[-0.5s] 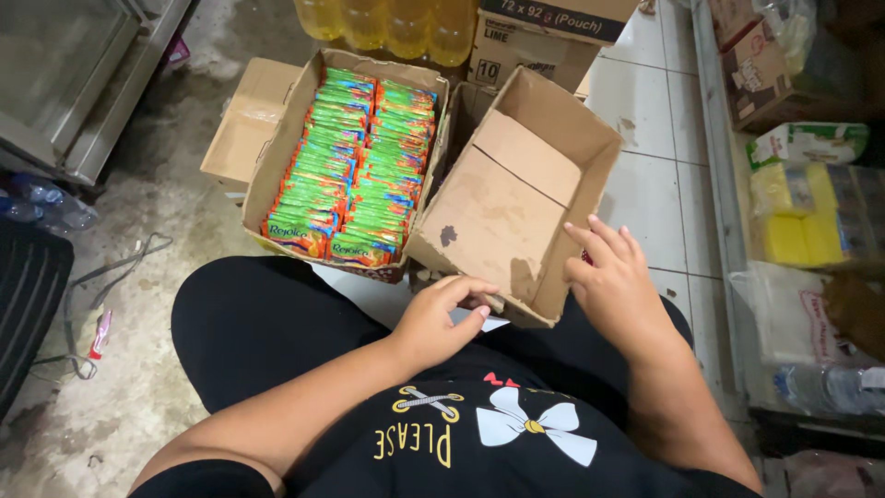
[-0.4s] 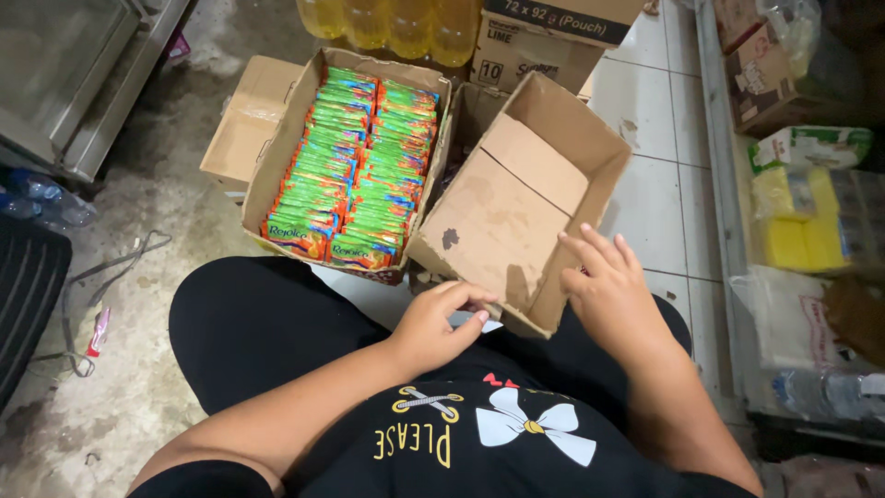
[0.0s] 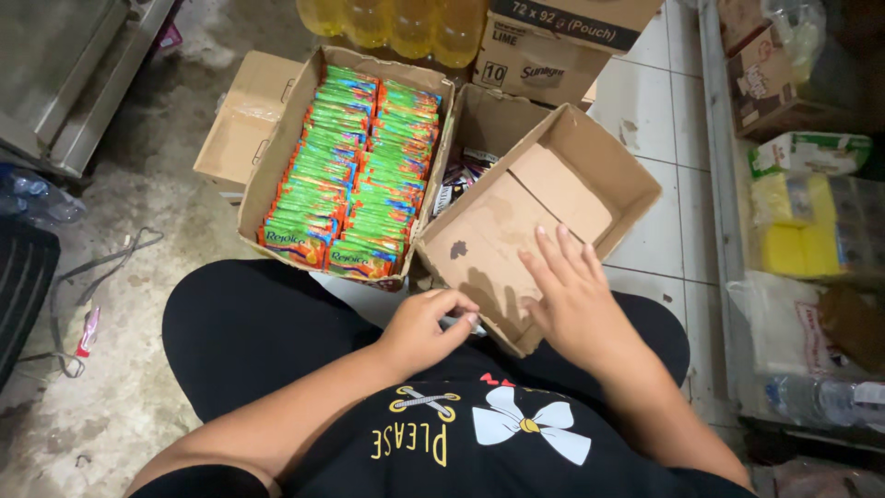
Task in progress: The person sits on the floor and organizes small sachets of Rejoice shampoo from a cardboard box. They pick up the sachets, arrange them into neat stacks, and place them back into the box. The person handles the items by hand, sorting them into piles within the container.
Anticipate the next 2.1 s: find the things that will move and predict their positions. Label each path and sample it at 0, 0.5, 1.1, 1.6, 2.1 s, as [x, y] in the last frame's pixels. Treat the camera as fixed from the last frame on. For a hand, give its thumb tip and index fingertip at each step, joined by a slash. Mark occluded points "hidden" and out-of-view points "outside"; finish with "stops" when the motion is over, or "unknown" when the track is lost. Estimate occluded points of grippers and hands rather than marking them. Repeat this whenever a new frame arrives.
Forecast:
empty open cardboard box: [536, 225] [545, 231] [554, 236] [557, 232] [552, 221]
cardboard box of green Rejoice sachets: [351, 166] [351, 166] [357, 171] [337, 186] [335, 189]
left hand: [473, 321]/[472, 312] [346, 286]/[312, 276] [296, 267]/[305, 240] [268, 293]/[271, 256] [276, 294]/[276, 254]
right hand: [528, 304]/[527, 253] [490, 302]/[489, 261] [487, 304]/[483, 262] [483, 287]/[476, 246] [382, 309]/[384, 279]

